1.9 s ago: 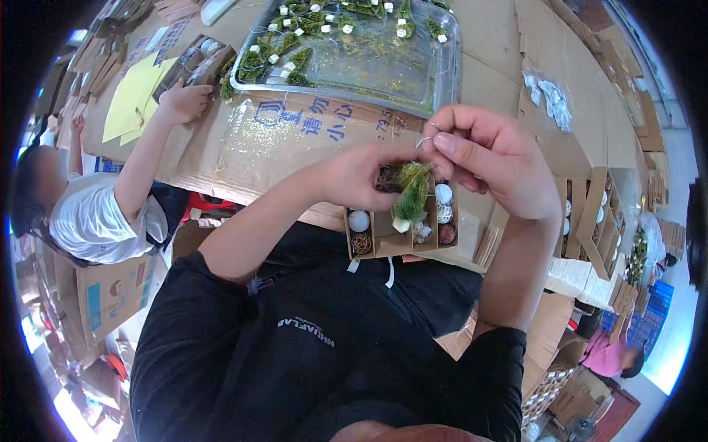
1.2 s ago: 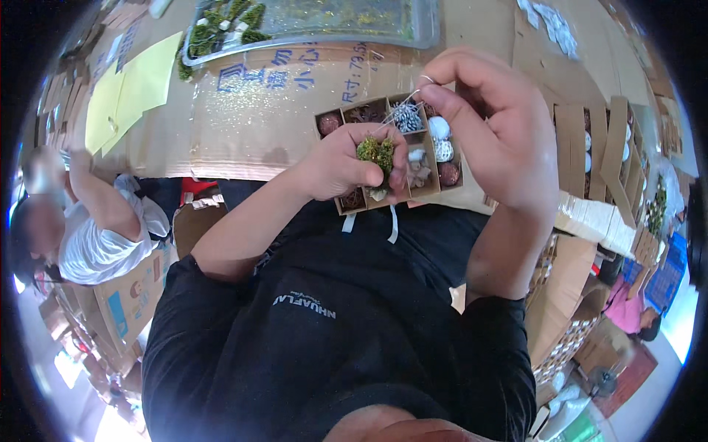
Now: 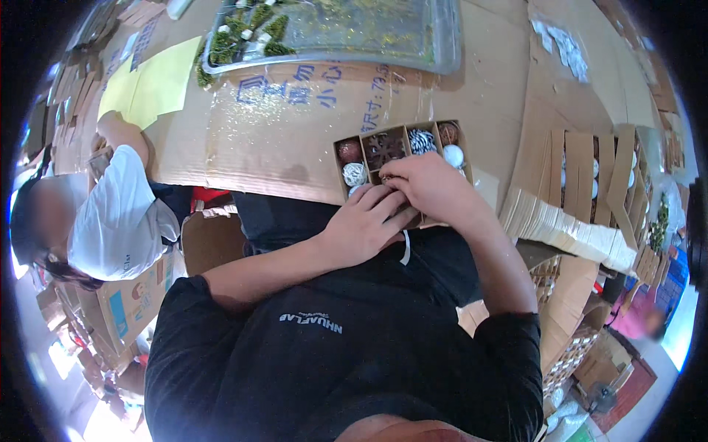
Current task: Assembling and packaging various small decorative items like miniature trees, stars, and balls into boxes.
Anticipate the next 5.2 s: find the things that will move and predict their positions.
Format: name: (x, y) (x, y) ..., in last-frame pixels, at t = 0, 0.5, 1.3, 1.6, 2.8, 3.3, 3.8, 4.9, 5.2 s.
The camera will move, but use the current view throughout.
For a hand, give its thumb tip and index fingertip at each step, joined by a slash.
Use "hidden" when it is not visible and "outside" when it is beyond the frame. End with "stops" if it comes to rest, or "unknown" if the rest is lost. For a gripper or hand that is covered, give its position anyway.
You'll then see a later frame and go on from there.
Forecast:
pair of miniature green trees: hidden hidden hidden (273, 39) (284, 45) (290, 40) (359, 134) (373, 164) (390, 200)
left hand: (398, 238)/(416, 210) (381, 216)/(396, 192) (306, 41)/(294, 47) (279, 24)/(274, 26) (283, 54)/(293, 39) (289, 45)/(304, 25) (361, 151)/(383, 113) (401, 190)/(408, 184) (375, 194)/(393, 182)
right hand: (392, 183)/(387, 177) (391, 168)/(386, 154) (452, 192)/(447, 182) (465, 194)/(457, 186) (383, 104)/(378, 100) (374, 50)/(386, 33) (427, 102)/(417, 123) (444, 239)/(448, 221) (412, 211)/(396, 226)

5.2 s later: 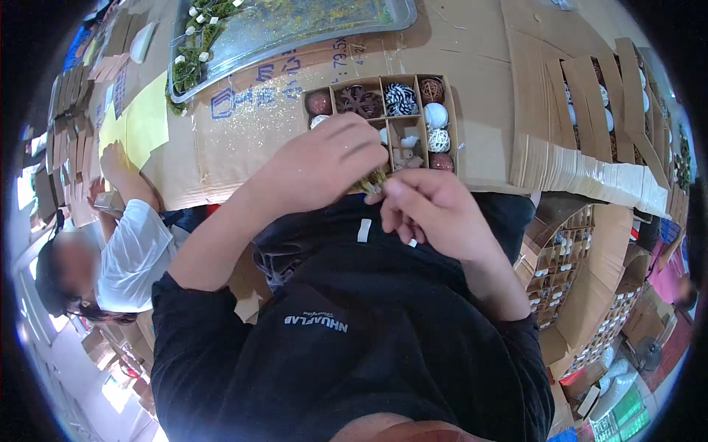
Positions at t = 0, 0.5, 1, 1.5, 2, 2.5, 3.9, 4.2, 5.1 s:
pair of miniature green trees: (373, 177) (375, 171) (366, 158) (359, 146) hidden hidden (362, 140) stops
left hand: (357, 174)/(371, 157) (355, 189)/(396, 146) (345, 207)/(391, 146) (352, 188)/(374, 144) (353, 198)/(375, 145) (352, 198)/(375, 148) (326, 189)/(313, 154) (343, 204)/(332, 158) (333, 202)/(312, 154)
right hand: (395, 183)/(384, 203) (383, 174)/(371, 183) (367, 186)/(374, 200) (367, 184)/(381, 193) (408, 154)/(405, 145) (406, 163)/(412, 155) outside outside outside

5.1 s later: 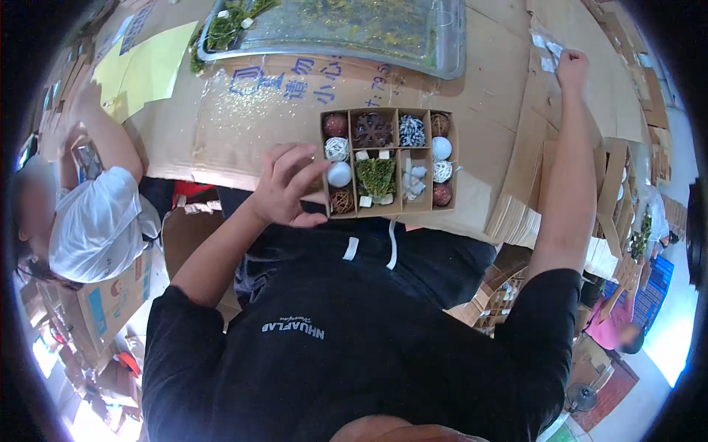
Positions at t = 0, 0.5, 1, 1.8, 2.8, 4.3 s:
cardboard divided ornament box: (388, 162) (402, 159) (398, 156) (400, 152) (379, 146) (386, 153)
small white packet: hidden hidden (573, 71) (392, 166) hidden hidden
clear plastic box lid: hidden hidden hidden hidden (633, 181) (396, 151)
left hand: (332, 216)/(330, 166) (376, 219)/(392, 195) (379, 213)/(390, 186) (362, 208)/(372, 183) (345, 201)/(372, 166) (314, 154)/(308, 149)
right hand: (559, 48)/(567, 52) (547, 74)/(551, 78) (565, 67)/(565, 67) (389, 187)/(393, 183) (628, 210)/(632, 217) (440, 144)/(449, 161)

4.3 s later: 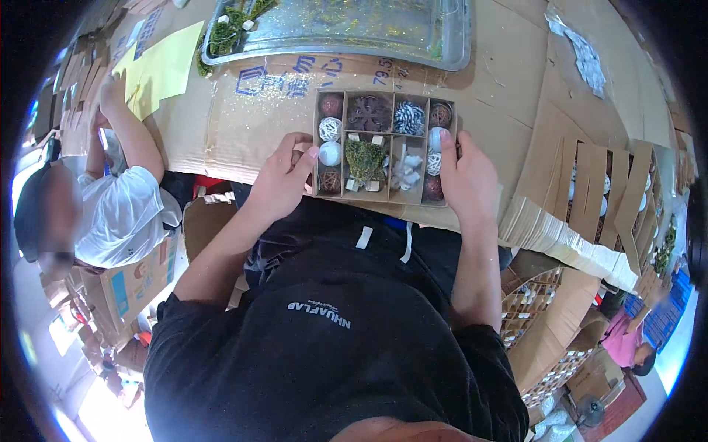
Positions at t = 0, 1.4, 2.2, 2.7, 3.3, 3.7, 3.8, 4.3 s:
cardboard divided ornament box: (384, 147) (164, 64) (91, 162) stops
cardboard divided ornament box: (636, 204) (636, 204) (422, 161) (386, 152) stops
pair of miniature green trees: hidden hidden hidden hidden (363, 14) outside outside outside
clear plastic box lid: (384, 147) (157, 62) (143, 72) stops
left hand: (314, 150)/(309, 144) (141, 87)/(155, 81) (261, 145)/(253, 130) (272, 149)/(261, 129) (269, 149)/(263, 128) (270, 150)/(263, 128) (271, 150)/(264, 129) (273, 153)/(268, 133)
right hand: (444, 136)/(456, 153) (616, 230)/(644, 226) (392, 209)/(387, 193) (246, 1)/outside outside outside outside outside

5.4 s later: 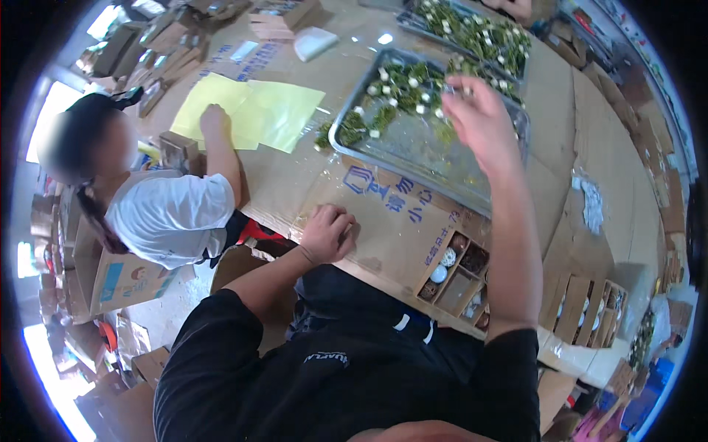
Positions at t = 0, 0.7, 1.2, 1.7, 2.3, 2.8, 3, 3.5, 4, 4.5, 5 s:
pair of miniature green trees: (446, 130) (491, 284) (471, 301) (453, 315) (466, 298) (451, 310) (451, 309) (447, 303) stops
pair of miniature green trees: (514, 130) (514, 130) (514, 130) (514, 130) (514, 130) (514, 130) (514, 130) (513, 135) (512, 140) (525, 147) (516, 171)
left hand: (352, 235)/(355, 222) (489, 293)/(490, 297) (470, 287)/(469, 276) (447, 311)/(456, 305) (451, 314)/(470, 282) (435, 326)/(458, 304) (437, 329)/(452, 302) (399, 295)/(416, 279) (373, 267)/(382, 257) stops
right hand: (449, 97)/(449, 85) (527, 289)/(545, 261) (451, 338)/(474, 320) (456, 316)/(442, 322) (475, 296)/(475, 297) (463, 294)/(463, 293) (462, 298)/(465, 296) (510, 115)/(514, 114) (523, 125)/(522, 128) (544, 122)/(541, 128) (541, 113)/(539, 107)

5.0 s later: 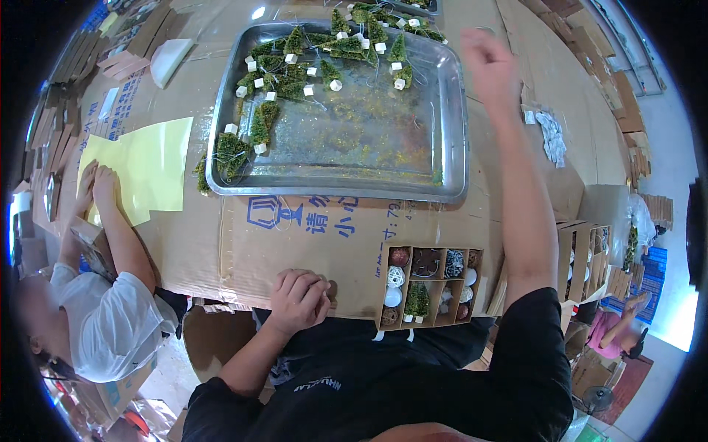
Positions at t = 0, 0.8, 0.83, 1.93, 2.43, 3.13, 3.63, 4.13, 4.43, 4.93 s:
pair of miniature green trees: (457, 132) (445, 262) (460, 276) (437, 305) (430, 301) (426, 311) (433, 307) (431, 308) (448, 305) (429, 296)
left hand: (322, 292)/(325, 283) (439, 269)/(433, 202) (464, 269)/(467, 194) (423, 306)/(433, 264) (418, 315)/(427, 272) (415, 321)/(420, 290) (417, 313)/(428, 290) (402, 307)/(422, 287) (418, 305)/(440, 293) (409, 316)/(423, 313)
right hand: (469, 45)/(464, 38) (491, 217)/(491, 215) (496, 236)/(496, 233) (448, 287)/(444, 280) (436, 279)/(435, 267) (414, 281)/(405, 273) (437, 294)/(440, 281) (421, 316)/(432, 289) (435, 309)/(445, 286) (421, 300)/(437, 280)

